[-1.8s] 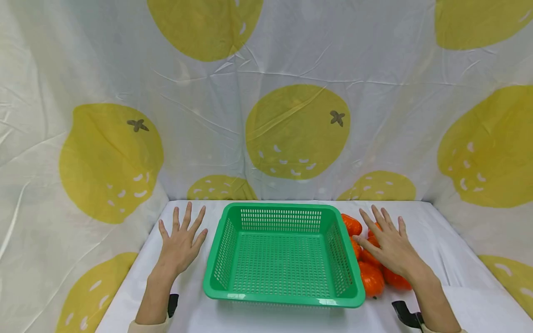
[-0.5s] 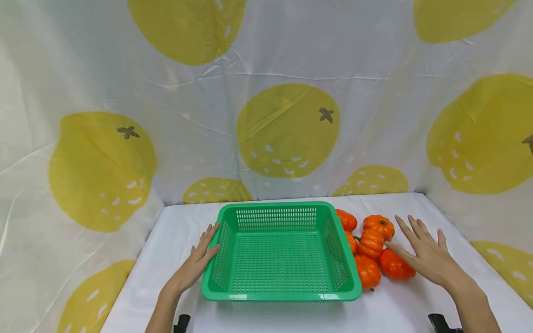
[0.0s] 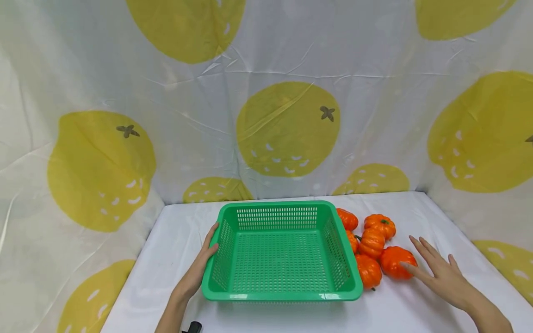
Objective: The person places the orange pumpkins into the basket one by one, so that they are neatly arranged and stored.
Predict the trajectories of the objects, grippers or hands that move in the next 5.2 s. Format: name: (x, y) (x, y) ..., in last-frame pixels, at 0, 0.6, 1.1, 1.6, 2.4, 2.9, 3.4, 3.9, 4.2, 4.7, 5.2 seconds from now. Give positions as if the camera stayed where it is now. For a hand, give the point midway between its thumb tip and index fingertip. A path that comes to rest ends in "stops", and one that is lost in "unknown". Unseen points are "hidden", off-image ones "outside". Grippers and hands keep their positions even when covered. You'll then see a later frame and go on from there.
small orange pumpkin: (397, 263) (399, 262) (401, 259) (401, 238) (359, 217) (333, 212) (324, 213) (319, 213) (314, 209) (307, 207) (290, 204)
right hand: (416, 250) (412, 259) (412, 258) (409, 237) (367, 214) (339, 207) (329, 208) (323, 211) (318, 207) (312, 205) (294, 204)

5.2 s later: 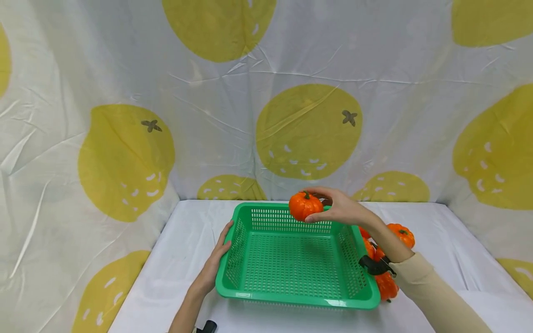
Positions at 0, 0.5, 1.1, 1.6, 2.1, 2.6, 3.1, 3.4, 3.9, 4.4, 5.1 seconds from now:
small orange pumpkin: (306, 206) (281, 205) (266, 218) (263, 236) stops
right hand: (309, 207) (287, 205) (273, 217) (269, 236) (269, 238) (268, 236) (271, 229) (295, 207) (360, 210) (405, 222) (419, 238)

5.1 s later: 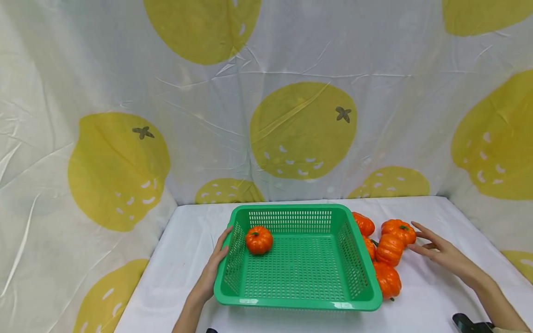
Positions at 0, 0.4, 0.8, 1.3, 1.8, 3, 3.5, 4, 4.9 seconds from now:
small orange pumpkin: (399, 232) (398, 231) (399, 231) (408, 236) (413, 238) (383, 200) (342, 192) (307, 188) (279, 213)
right hand: (420, 234) (414, 234) (412, 232) (422, 237) (425, 237) (397, 200) (353, 190) (318, 187) (289, 210)

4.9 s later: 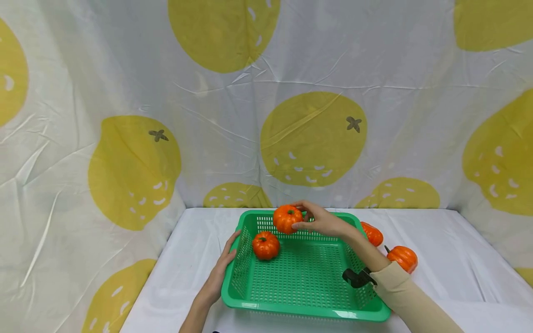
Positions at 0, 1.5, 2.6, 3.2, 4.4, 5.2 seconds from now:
small orange pumpkin: (288, 219) (296, 247) stops
right hand: (297, 217) (305, 246) (302, 239) (331, 216) (414, 252) (410, 252)

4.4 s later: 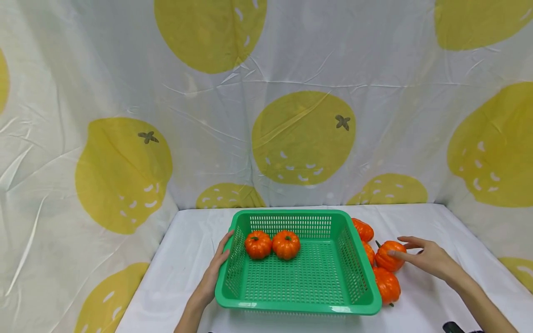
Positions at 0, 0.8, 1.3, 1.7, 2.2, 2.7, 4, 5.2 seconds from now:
small orange pumpkin: (391, 255) (391, 254) (398, 256) (396, 255) (406, 261) (412, 267) (328, 212) (304, 222)
right hand: (403, 246) (399, 246) (409, 251) (407, 252) (412, 256) (421, 263) (337, 209) (310, 219)

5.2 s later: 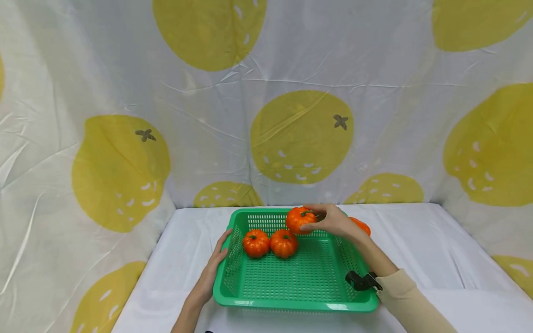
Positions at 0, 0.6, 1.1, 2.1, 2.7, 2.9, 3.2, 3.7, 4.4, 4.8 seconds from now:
small orange pumpkin: (302, 221) (315, 236) (318, 239) (314, 245) stops
right hand: (308, 218) (321, 236) (325, 238) (320, 242) (321, 240) (327, 226) (359, 215) (363, 226) (365, 227) (368, 228)

